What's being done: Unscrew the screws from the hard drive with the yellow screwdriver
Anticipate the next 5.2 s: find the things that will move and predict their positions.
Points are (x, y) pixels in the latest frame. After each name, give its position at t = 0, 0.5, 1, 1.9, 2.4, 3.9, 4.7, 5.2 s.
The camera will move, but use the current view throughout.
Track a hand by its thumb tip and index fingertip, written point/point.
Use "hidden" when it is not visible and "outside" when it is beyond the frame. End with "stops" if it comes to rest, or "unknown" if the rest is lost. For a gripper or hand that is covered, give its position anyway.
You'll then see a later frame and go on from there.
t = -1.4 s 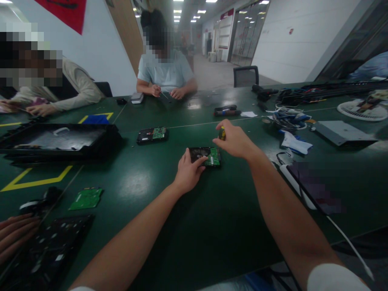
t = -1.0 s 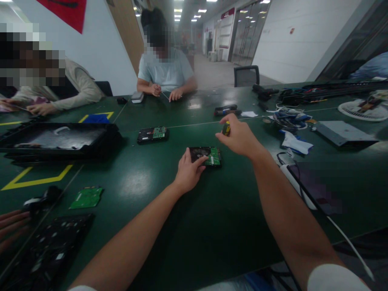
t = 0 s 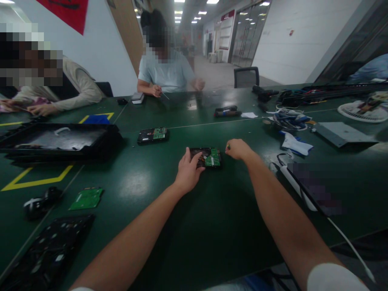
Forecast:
yellow and black screwdriver: (229, 148) (228, 144) (229, 150) (229, 150) (227, 149) (227, 132) stops
left hand: (201, 167)/(200, 153) (204, 168)/(200, 153) (203, 168)/(200, 150) (194, 164)/(200, 152) (209, 170)/(209, 160) (201, 167)/(206, 156) stops
right hand: (227, 151)/(227, 151) (223, 146)/(223, 147) (215, 146)/(216, 147) (218, 152)/(219, 152) (219, 152)/(219, 152) (219, 135)/(220, 131) stops

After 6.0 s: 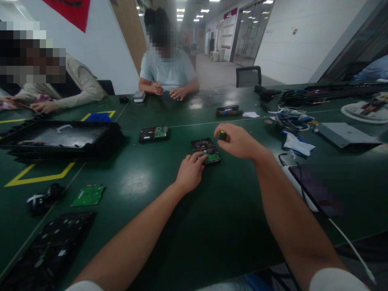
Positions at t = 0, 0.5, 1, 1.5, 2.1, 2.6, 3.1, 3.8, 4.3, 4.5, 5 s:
right hand: (222, 141)/(216, 139) (222, 142)/(216, 139) (223, 140)/(215, 135) (221, 142)/(212, 136) (219, 141)/(213, 132) (224, 124)/(218, 125) (220, 126)/(219, 128) (218, 127)/(224, 128) (218, 126)/(222, 125) (220, 132)/(218, 124) (219, 132)/(219, 123)

